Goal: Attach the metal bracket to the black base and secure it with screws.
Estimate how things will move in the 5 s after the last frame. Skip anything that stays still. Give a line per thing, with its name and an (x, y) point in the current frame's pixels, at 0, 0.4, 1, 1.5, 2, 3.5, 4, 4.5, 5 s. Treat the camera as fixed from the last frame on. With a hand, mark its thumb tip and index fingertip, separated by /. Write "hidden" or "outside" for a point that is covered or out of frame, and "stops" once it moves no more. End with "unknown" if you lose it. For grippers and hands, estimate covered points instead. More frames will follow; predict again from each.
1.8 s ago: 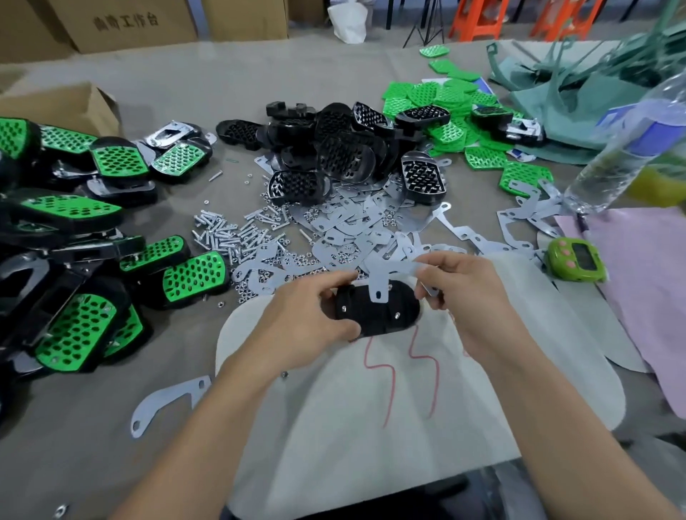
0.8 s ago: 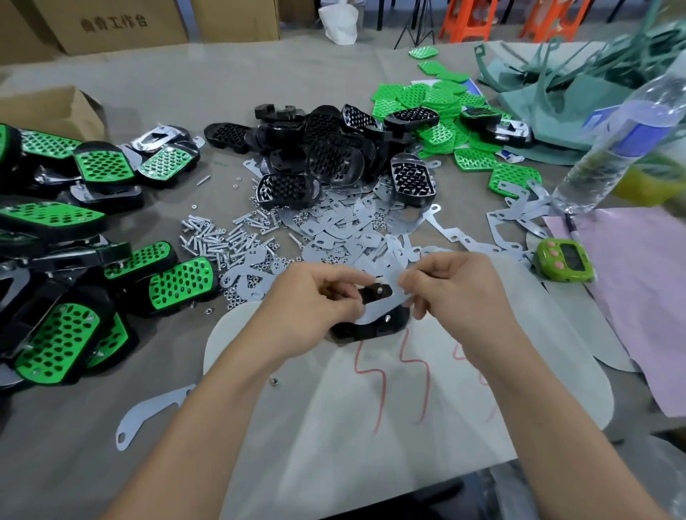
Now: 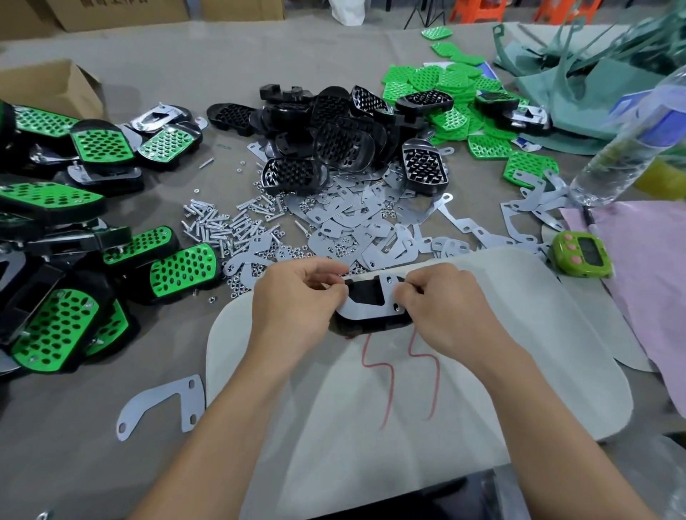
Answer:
black plastic base: (370, 305) (369, 314) (385, 308) (388, 310) (384, 311) (382, 307) (381, 307) (384, 309) (387, 311)
curved metal bracket: (377, 309) (384, 318) (403, 321) (410, 308) (405, 307) (403, 298) stops
left hand: (345, 287)/(352, 266) (379, 354)/(358, 268) (398, 312)/(379, 271) (397, 319)/(383, 280) (389, 352)/(385, 331) (370, 285)/(366, 268) (361, 286)/(367, 265) (363, 282)/(386, 269) (359, 286)/(376, 274)
right hand: (405, 286)/(426, 307) (391, 284)/(409, 300) (388, 273)/(385, 268) (392, 337)/(392, 309) (393, 335)/(395, 304) (416, 315)/(391, 295) (407, 293)/(399, 276) (404, 292)/(384, 272) (407, 297)/(386, 274)

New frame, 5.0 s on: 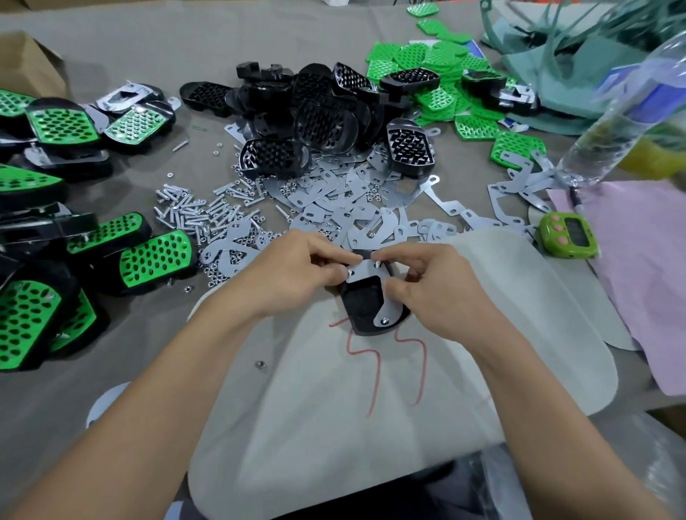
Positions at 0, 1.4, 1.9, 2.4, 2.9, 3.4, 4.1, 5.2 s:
curved metal bracket: hidden (359, 232) (359, 228) (354, 292) (360, 294) stops
left hand: (343, 271)/(360, 259) (340, 261)/(353, 240) (345, 232)/(346, 222) (337, 276)/(351, 267) (354, 270)/(369, 259) (360, 265)/(359, 266) (363, 287)/(364, 262) (351, 277)/(354, 266)
right hand: (392, 282)/(370, 259) (373, 237)/(368, 238) (355, 248)/(365, 258) (396, 269)/(389, 277) (394, 288)/(389, 285) (390, 314)/(390, 305) (384, 326)/(393, 312) (388, 325)/(385, 311)

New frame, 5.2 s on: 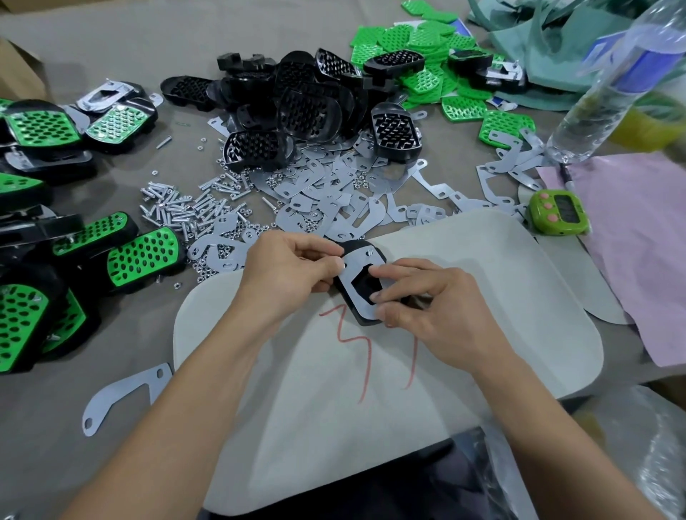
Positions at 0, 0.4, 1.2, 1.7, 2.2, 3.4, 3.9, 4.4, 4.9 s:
left hand: (339, 266)/(342, 254) (343, 273)/(351, 255) (351, 283)/(347, 244) (359, 296)/(366, 239) (353, 299)/(352, 236) (363, 291)/(367, 245) (364, 292)/(368, 245) (364, 291)/(364, 245) (364, 275)/(358, 248)
right hand: (378, 312)/(374, 297) (391, 302)/(379, 272) (372, 288)/(372, 255) (373, 286)/(372, 216) (371, 288)/(369, 246) (372, 295)/(367, 248) (381, 304)/(375, 253) (380, 302)/(374, 255) (381, 303)/(370, 263)

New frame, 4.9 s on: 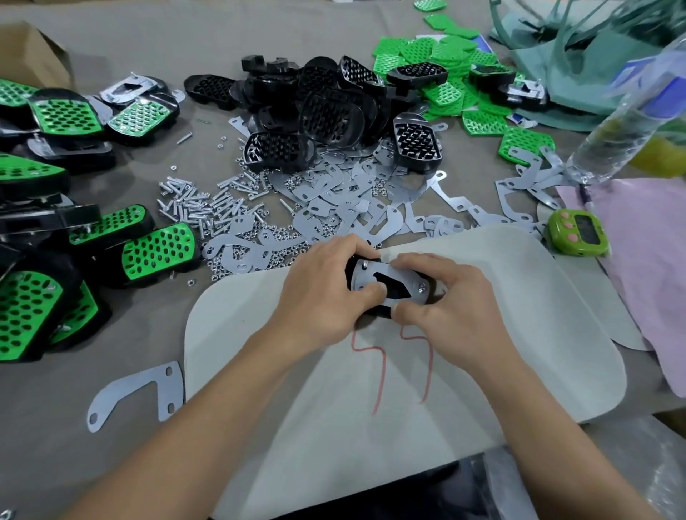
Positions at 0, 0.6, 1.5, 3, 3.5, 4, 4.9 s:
curved metal bracket: (399, 273) (397, 272) (395, 273) hidden hidden hidden (412, 288)
left hand: (381, 284)/(376, 255) (381, 284)/(368, 253) (380, 283)/(372, 253) (381, 289)/(358, 225) (380, 289)/(359, 230) stops
right hand: (397, 313)/(389, 272) (344, 216)/(333, 221) (335, 207)/(315, 219) (367, 252)/(368, 262) (378, 258)/(362, 260) (380, 251)/(362, 260) (370, 246)/(379, 252)

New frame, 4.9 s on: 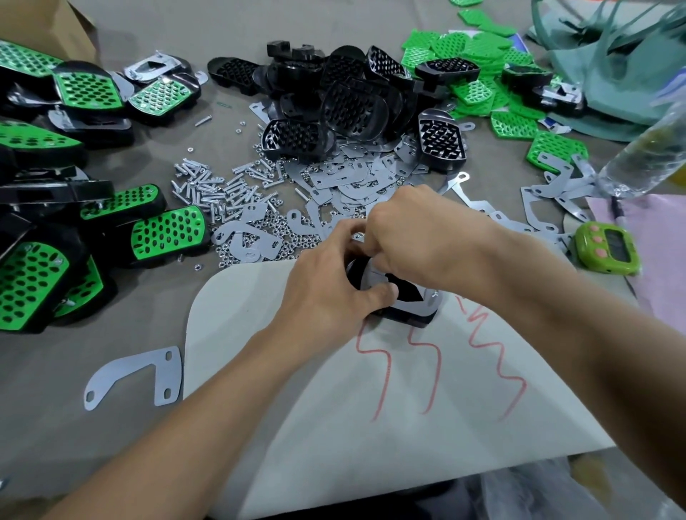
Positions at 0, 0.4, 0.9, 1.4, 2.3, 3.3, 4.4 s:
black plastic base: (400, 288) (400, 293) (399, 292) (386, 299) (399, 290) stops
curved metal bracket: (424, 292) hidden hidden hidden hidden (423, 292) (412, 280)
right hand: (384, 244)/(394, 252) (363, 250)/(396, 262) (384, 252)/(382, 261) (374, 266)/(382, 257) (382, 254)/(375, 261) (377, 256)/(382, 257) (377, 263)/(371, 257)

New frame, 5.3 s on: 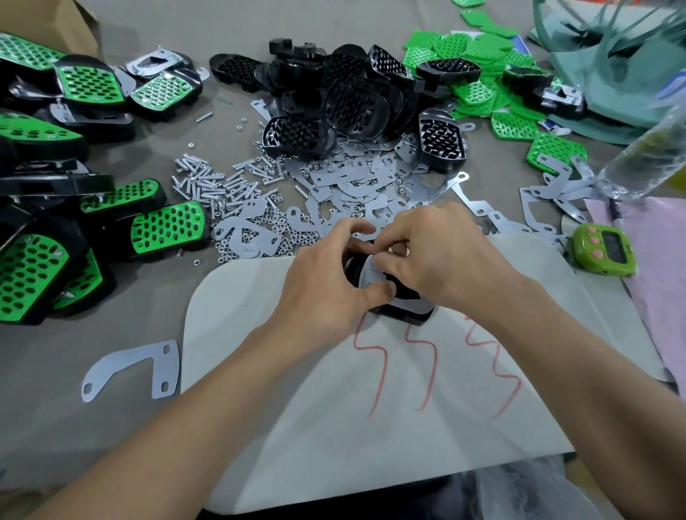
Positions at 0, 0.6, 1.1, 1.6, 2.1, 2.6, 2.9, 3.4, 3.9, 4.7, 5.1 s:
black plastic base: (396, 287) (395, 287) (397, 287) (397, 286) (398, 288) (398, 288) (398, 286) (386, 291) (377, 290) (398, 291) (397, 293)
left hand: (390, 287)/(373, 234) (392, 289)/(375, 234) (392, 287)/(373, 231) (394, 286)/(374, 231) (394, 288)/(375, 235) (394, 288)/(377, 236) (393, 288)/(377, 238) (393, 285)/(365, 272) (396, 287)/(360, 282) (397, 285)/(372, 239) (394, 288)/(372, 239)
right hand: (378, 252)/(366, 253) (395, 249)/(365, 250) (414, 245)/(374, 247) (417, 266)/(370, 256) (410, 251)/(376, 260) (387, 253)/(370, 258) (369, 196)/(357, 196) (300, 233)/(294, 222) (295, 208)/(297, 203) (386, 259)/(372, 258) (380, 251)/(372, 260)

